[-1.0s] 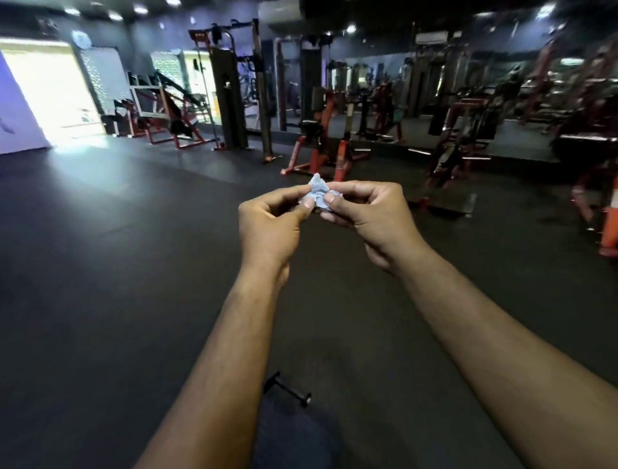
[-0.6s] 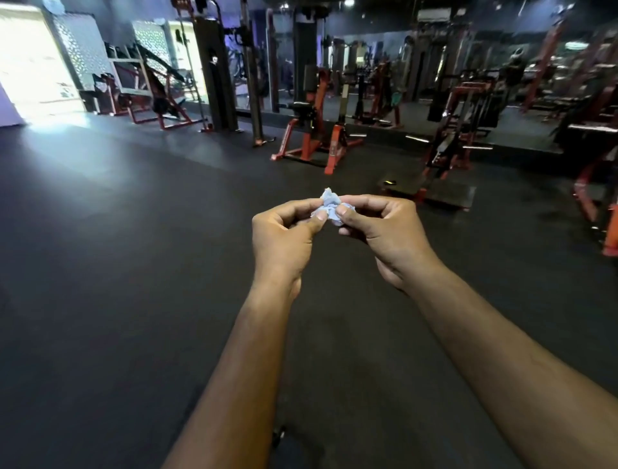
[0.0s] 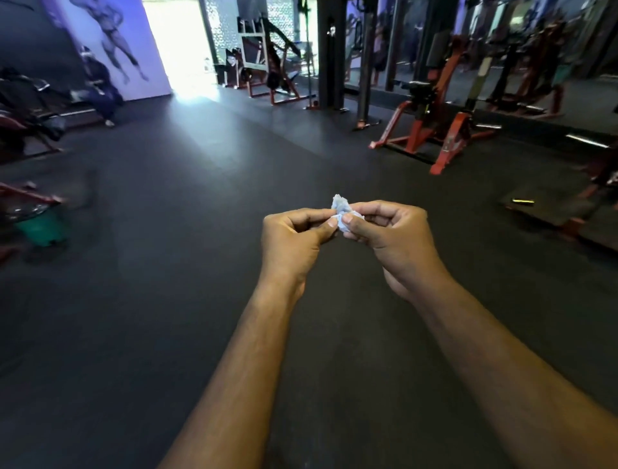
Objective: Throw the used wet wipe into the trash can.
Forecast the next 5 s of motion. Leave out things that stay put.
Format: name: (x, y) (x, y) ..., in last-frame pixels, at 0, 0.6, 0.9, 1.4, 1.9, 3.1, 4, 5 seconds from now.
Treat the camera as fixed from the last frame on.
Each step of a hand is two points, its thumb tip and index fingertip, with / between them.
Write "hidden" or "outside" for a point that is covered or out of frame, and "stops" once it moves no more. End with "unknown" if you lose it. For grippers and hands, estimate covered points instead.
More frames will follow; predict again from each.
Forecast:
crumpled white wet wipe: (343, 215) (260, 147) (187, 144) (122, 123) (49, 121) outside outside outside
left hand: (334, 224)/(332, 212) (254, 153)/(250, 149) (186, 149)/(183, 146) (119, 124)/(116, 123) (50, 122)/(46, 122) outside outside outside
right hand: (344, 217)/(344, 211) (258, 149)/(257, 145) (187, 144)/(187, 142) (119, 121)/(120, 120) (49, 120)/(49, 121) outside outside outside

